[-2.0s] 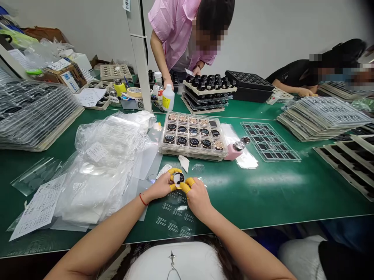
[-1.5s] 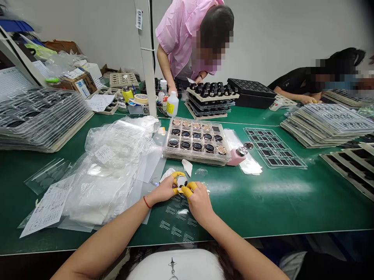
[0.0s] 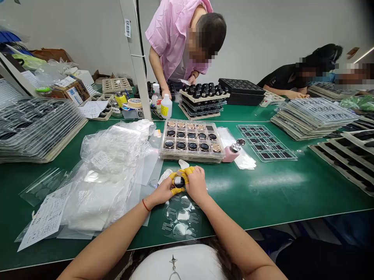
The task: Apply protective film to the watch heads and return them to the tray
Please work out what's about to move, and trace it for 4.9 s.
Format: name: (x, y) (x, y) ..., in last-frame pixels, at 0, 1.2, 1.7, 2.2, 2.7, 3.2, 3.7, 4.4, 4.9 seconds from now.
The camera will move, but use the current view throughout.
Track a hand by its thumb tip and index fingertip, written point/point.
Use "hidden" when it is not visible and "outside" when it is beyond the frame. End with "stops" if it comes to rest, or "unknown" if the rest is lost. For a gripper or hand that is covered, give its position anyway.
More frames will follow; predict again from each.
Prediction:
round watch head with black face: (179, 181) hidden hidden (210, 127) stops
round watch head with black face: (200, 127) (200, 127) (200, 127) (184, 157) (179, 179) (178, 179) (178, 177) (173, 171) (177, 177)
small white wiping cloth: (183, 164) (183, 164) (183, 164) (183, 164) (183, 164) (184, 166) (173, 176) (183, 165) (183, 165)
left hand: (186, 189)/(185, 176) (181, 181)/(178, 169) (181, 182)/(180, 170) (181, 179)/(181, 170) (182, 186)/(179, 169) (183, 188)/(182, 176) (183, 185)/(181, 176) (178, 178)/(174, 167) (182, 185)/(181, 173)
right hand: (188, 178)/(182, 176) (208, 124)/(207, 122) (200, 127)/(202, 127) (183, 158)/(179, 156) (180, 179)/(176, 175) (189, 168)/(187, 165) (175, 181)/(173, 181) (191, 170)/(188, 169) (185, 171)/(186, 174)

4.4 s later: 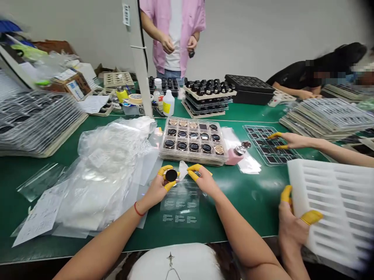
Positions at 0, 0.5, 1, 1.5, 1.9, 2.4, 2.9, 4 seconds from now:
round watch head with black face: (171, 176) (172, 182) (174, 183) (175, 183) (174, 181) (171, 184) (171, 186) (170, 187)
left hand: (177, 181)/(172, 169) (181, 189)/(180, 175) (182, 191)/(182, 175) (182, 191)/(182, 176) (182, 190)/(180, 177) (181, 190)/(182, 177) stops
right hand: (190, 172)/(187, 171) (184, 175)/(186, 177) (181, 179)/(180, 179) (180, 178)/(179, 180) (203, 174)/(207, 172) (180, 186)/(177, 184) (187, 183)/(179, 181) (183, 190)/(177, 187)

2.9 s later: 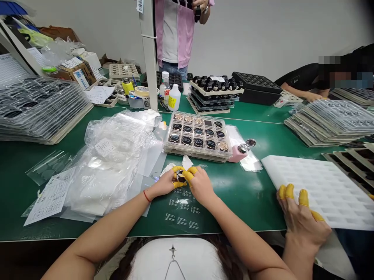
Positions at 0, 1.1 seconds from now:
right hand: (191, 177)/(182, 175) (186, 183)/(181, 180)

